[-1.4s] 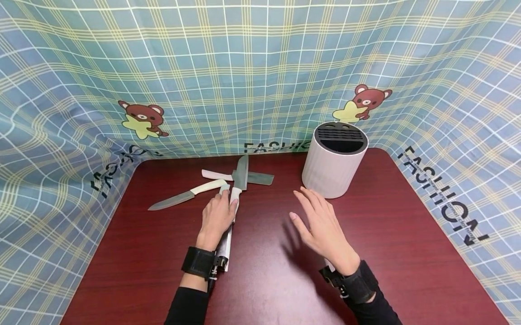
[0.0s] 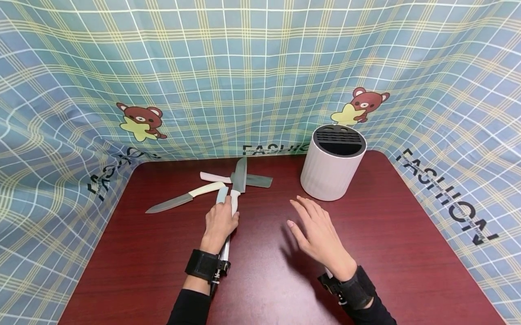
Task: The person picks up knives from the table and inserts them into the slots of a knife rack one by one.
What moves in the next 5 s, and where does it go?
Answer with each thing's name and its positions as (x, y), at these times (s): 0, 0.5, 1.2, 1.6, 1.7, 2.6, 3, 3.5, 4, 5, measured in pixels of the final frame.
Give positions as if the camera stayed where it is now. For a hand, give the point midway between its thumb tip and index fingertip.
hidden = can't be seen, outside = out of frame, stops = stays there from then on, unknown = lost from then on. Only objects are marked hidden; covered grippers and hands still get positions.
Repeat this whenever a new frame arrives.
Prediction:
white-handled kitchen knife: (236, 190) (236, 190) (235, 186) (232, 182) (233, 182) (230, 175) (229, 170) (232, 165) (234, 164) (237, 161)
left hand: (234, 207) (233, 208) (229, 204) (227, 197) (226, 196) (218, 185) (220, 176) (224, 169) (230, 163) (237, 148)

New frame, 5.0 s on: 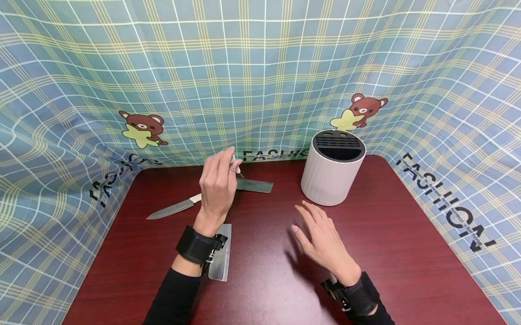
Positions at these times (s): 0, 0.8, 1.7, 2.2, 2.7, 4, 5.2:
white-handled kitchen knife: (237, 167) (241, 169) (255, 185) (261, 197) (268, 202) (274, 206) (274, 210)
left hand: (237, 154) (244, 154) (262, 167) (268, 173) (275, 181) (280, 189) (280, 191)
right hand: (295, 219) (300, 208) (296, 190) (285, 186) (273, 190) (274, 197) (278, 197)

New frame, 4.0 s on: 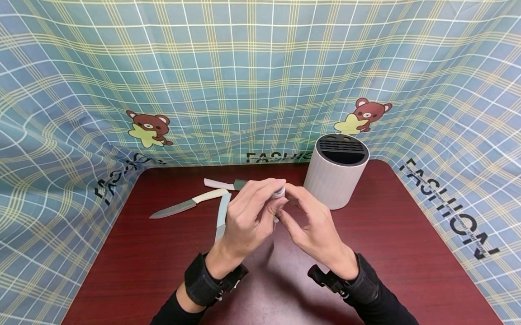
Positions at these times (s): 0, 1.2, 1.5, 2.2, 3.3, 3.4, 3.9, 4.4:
white-handled kitchen knife: (278, 207) (278, 211) (277, 209) (301, 186) (335, 131) (342, 126) (365, 104) (373, 96)
left hand: (284, 190) (285, 192) (283, 192) (274, 193) (270, 204) (271, 205) (271, 210) (267, 211)
right hand: (278, 198) (282, 199) (284, 196) (317, 166) (362, 99) (371, 91) (395, 63) (399, 52)

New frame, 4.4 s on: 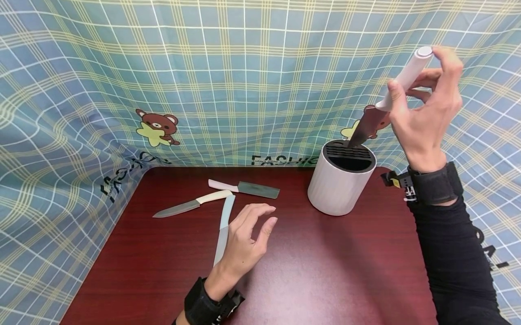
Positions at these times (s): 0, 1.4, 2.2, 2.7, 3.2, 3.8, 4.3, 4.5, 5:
white-handled kitchen knife: (386, 103) (374, 115) (370, 132) (369, 138) (370, 140) (367, 141) (361, 143) (361, 143) (370, 140)
right hand: (414, 60) (404, 77) (395, 97) (388, 107) (386, 115) (382, 119) (376, 119) (376, 119) (384, 111)

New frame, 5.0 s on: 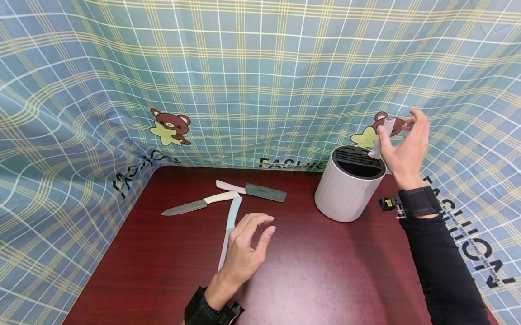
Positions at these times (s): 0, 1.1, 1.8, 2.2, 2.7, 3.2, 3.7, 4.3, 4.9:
left hand: (274, 224) (278, 225) (279, 227) (280, 227) (278, 227) (276, 230) (272, 227) (263, 214) (248, 205)
right hand: (397, 117) (348, 147) (323, 177) (313, 187) (295, 204) (286, 216) (290, 220) (294, 216) (295, 218)

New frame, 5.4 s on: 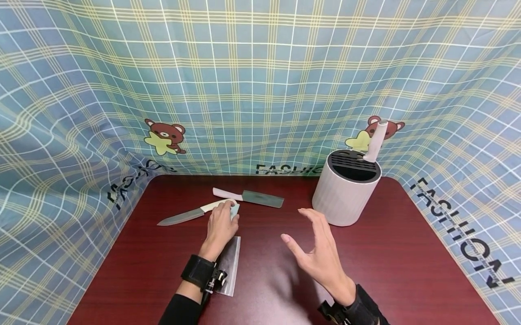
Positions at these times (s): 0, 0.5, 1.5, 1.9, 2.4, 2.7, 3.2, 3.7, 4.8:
left hand: (236, 211) (232, 214) (234, 216) (234, 216) (234, 215) (235, 213) (237, 209) (240, 206) (246, 197)

